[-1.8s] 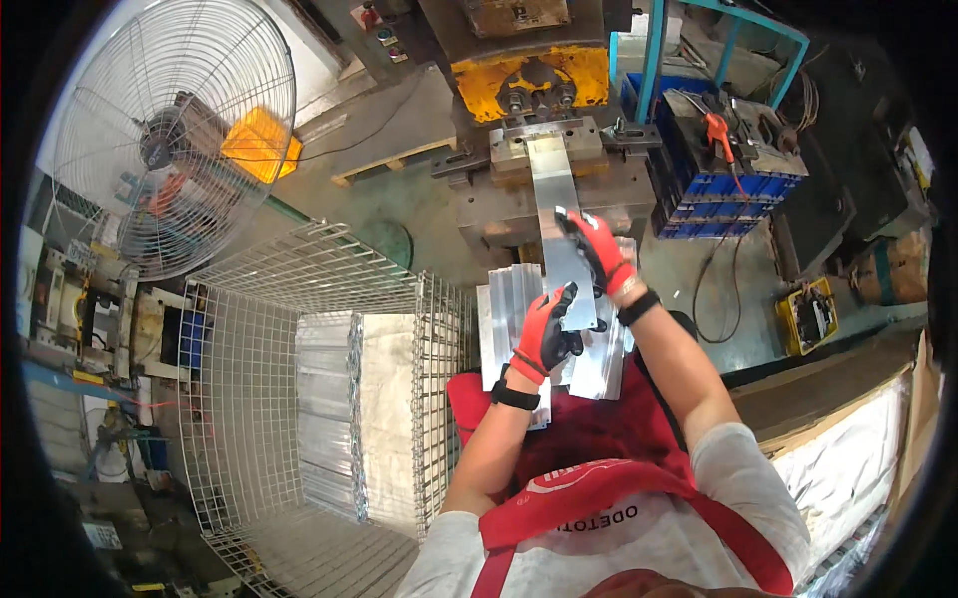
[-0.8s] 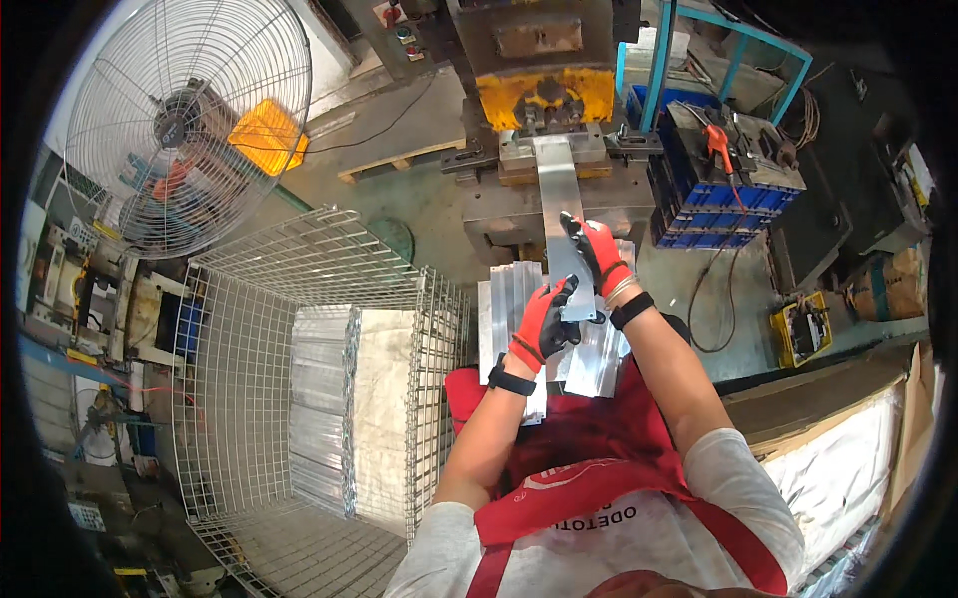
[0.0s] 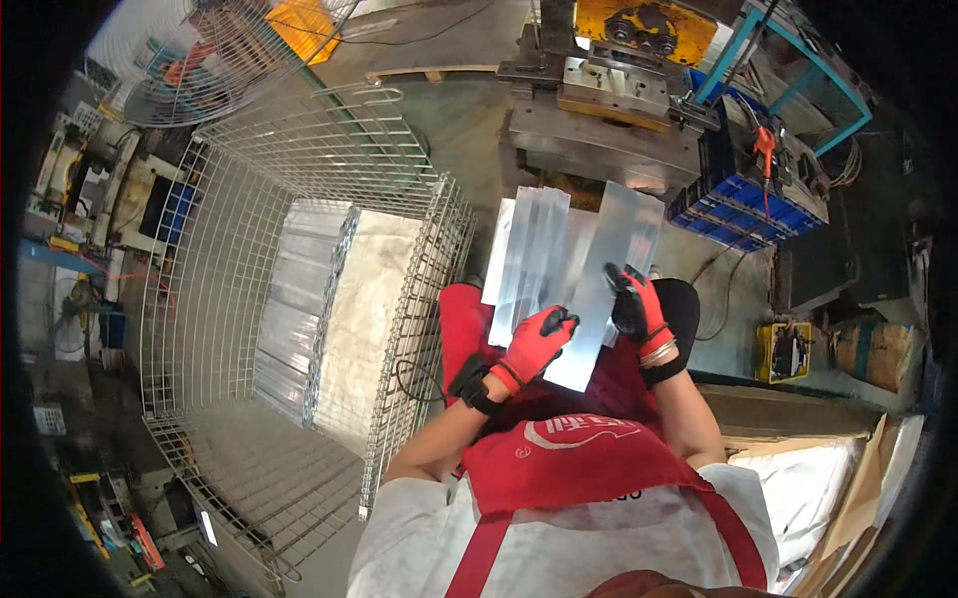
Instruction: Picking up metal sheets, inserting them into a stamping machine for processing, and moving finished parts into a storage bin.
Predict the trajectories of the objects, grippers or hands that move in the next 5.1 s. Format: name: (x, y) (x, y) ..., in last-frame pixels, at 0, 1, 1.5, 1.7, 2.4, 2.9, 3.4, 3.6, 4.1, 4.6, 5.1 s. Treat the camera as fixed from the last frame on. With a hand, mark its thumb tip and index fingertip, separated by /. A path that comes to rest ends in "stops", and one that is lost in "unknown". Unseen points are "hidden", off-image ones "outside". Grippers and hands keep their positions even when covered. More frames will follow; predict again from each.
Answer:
flat silver metal strip: hidden hidden hidden hidden (613, 257) (617, 271) (618, 192) (612, 175) stops
left hand: (574, 323)/(570, 328) (583, 311)/(562, 290) (585, 310)/(568, 269) (578, 302)/(558, 268) (586, 302)/(578, 267) (572, 310)/(588, 304) (585, 255)/(613, 256) (595, 226)/(612, 238) (593, 211)/(604, 222) (594, 222)/(600, 232) (598, 214)/(600, 228)
right hand: (615, 280)/(608, 268) (663, 290)/(654, 280) (654, 288)/(642, 278) (653, 287)/(640, 278) (655, 292)/(644, 282) (643, 281)/(626, 258) (635, 171)/(632, 179) (623, 148)/(623, 160) (616, 167)/(615, 187) (614, 175)/(616, 193) (615, 167)/(618, 190)

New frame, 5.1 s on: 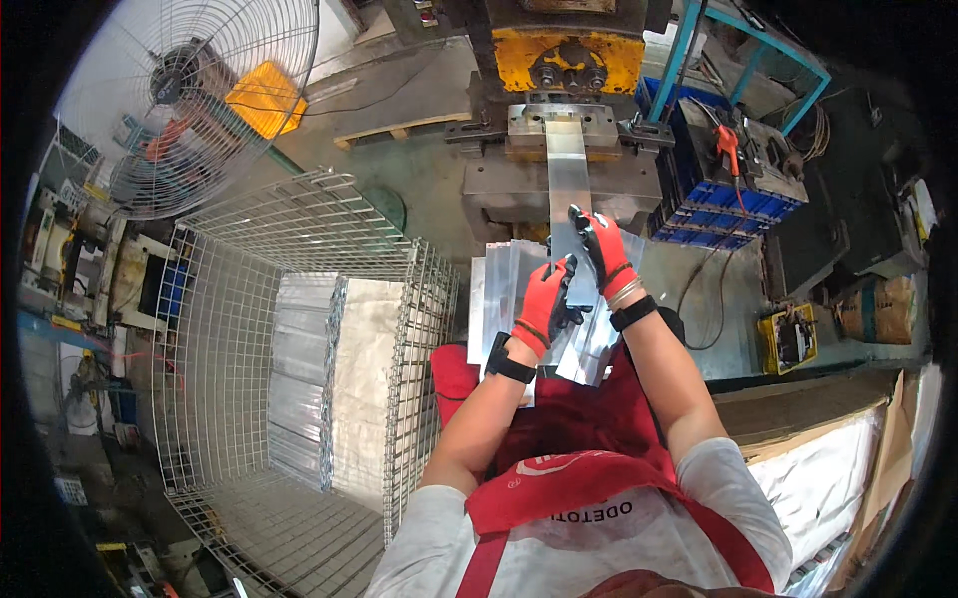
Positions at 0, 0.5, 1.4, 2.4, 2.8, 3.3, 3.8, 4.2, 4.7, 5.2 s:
flat silver metal strip: (570, 214) (569, 212) (565, 209) (572, 225) (563, 210) (567, 213) (568, 213) (569, 217) (576, 219) (598, 325)
left hand: (563, 260)/(567, 273) (565, 261)/(572, 271) (553, 273)/(562, 274) (566, 307)/(584, 300) (551, 266)/(580, 270) (569, 261)/(581, 275) (569, 260)/(577, 271) (568, 261)/(580, 272) (574, 281)/(584, 293) (581, 413)/(596, 386)
right hand: (573, 209)/(580, 231) (574, 215)/(569, 222) (565, 221)/(576, 205) (582, 200)/(584, 210) (574, 182)/(575, 190) (574, 190)/(565, 199) (572, 198)/(564, 206) (571, 200)/(568, 213) (587, 213)/(577, 215) (613, 313)/(592, 300)

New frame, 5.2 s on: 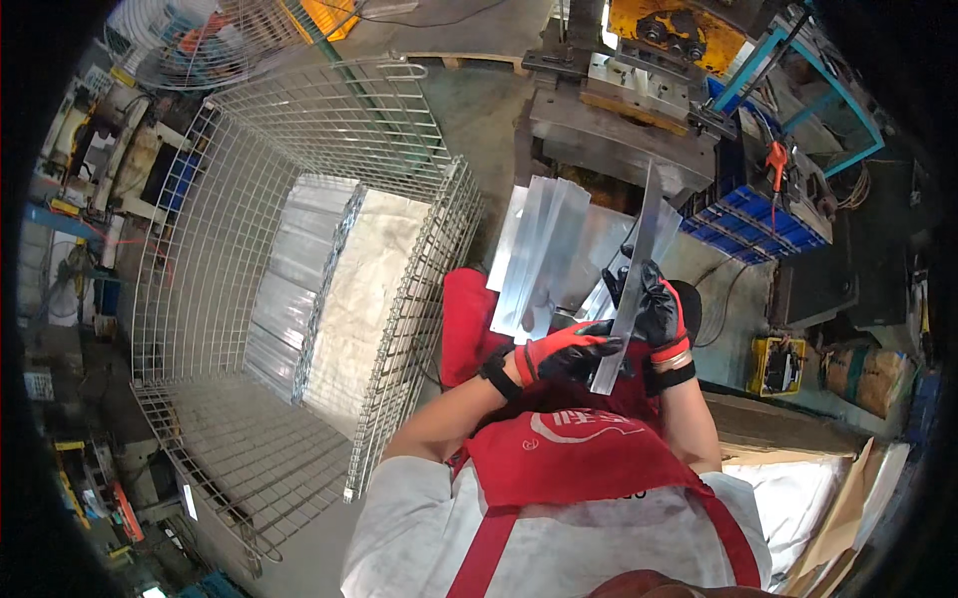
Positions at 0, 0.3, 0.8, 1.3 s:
flat silver metal strip: (633, 278) (578, 261) hidden hidden
left hand: (598, 361)/(616, 339) (578, 333)/(543, 295) (549, 314)/(514, 278) (608, 341)/(605, 289)
right hand: (649, 272)/(631, 254) (650, 274)/(629, 263) (671, 290)/(654, 280) (682, 294)/(663, 283)

